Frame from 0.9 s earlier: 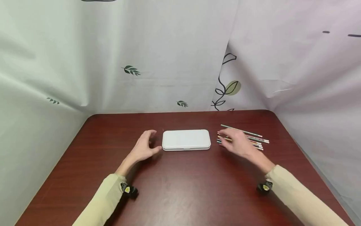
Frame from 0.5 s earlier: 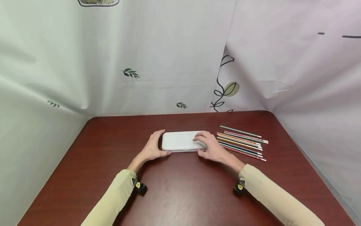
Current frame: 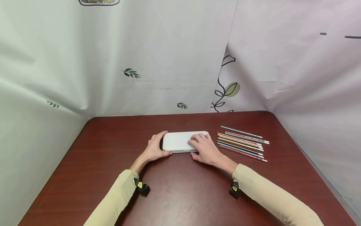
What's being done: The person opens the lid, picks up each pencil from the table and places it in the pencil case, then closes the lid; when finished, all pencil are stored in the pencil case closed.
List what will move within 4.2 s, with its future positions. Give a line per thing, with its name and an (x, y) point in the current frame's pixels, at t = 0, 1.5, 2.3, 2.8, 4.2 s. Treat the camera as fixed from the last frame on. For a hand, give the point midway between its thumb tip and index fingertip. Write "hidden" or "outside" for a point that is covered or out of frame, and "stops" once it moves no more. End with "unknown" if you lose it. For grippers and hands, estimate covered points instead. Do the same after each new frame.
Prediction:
right hand: (187, 150) (188, 146) (187, 148) (187, 148) (202, 122)

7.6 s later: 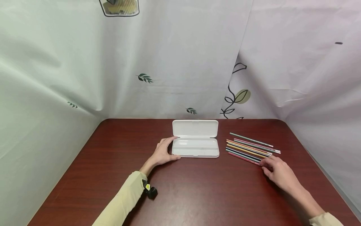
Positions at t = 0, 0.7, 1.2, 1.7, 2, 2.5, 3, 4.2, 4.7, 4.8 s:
red pencil: (250, 161) (250, 161) (240, 153) (224, 148) (216, 146) (204, 145) (197, 145) (196, 147) stops
right hand: (261, 169) (262, 170) (251, 161) (236, 153) (227, 150) (215, 147) (207, 146) (203, 147) (222, 145) (230, 148)

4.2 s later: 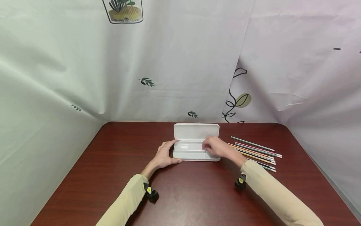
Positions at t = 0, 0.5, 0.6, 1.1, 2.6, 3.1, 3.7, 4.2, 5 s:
teal pencil: (250, 161) (250, 161) (250, 161) (250, 161) (250, 162) (250, 162) (244, 157) (235, 154) (220, 148)
right hand: (204, 150) (223, 148) (231, 152) (256, 165) (263, 170) (263, 171) (258, 165) (249, 159) (234, 152)

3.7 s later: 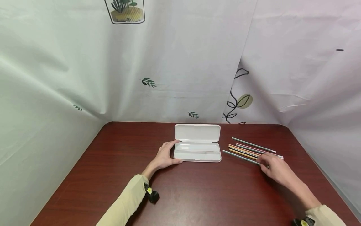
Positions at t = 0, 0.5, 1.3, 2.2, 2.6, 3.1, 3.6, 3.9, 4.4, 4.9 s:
teal pencil: (245, 158) (236, 155) (221, 149) (206, 147) (201, 147) (198, 149) (197, 150) (196, 150) (196, 150) (195, 147)
right hand: (259, 166) (250, 160) (235, 153) (219, 149) (215, 149) (211, 150) (208, 151) (208, 151) (207, 151) (210, 151)

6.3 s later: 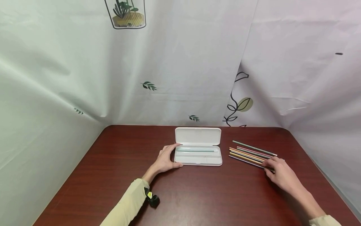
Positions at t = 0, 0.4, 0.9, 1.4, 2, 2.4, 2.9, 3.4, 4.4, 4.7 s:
dark blue pencil: (252, 164) (253, 164) (253, 164) (252, 164) (252, 164) (252, 163) (246, 160) (238, 155) (215, 151) (209, 151)
right hand: (265, 171) (267, 172) (267, 173) (268, 173) (268, 173) (266, 171) (262, 167) (252, 162) (230, 155) (224, 154)

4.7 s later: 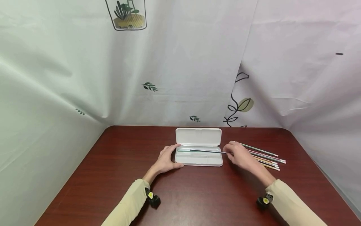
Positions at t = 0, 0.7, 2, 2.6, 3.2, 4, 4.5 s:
dark blue pencil: (210, 151) (202, 152) (198, 154) stops
right hand: (225, 155) (216, 154) (210, 155) (225, 155) (254, 164) (265, 168) (266, 169)

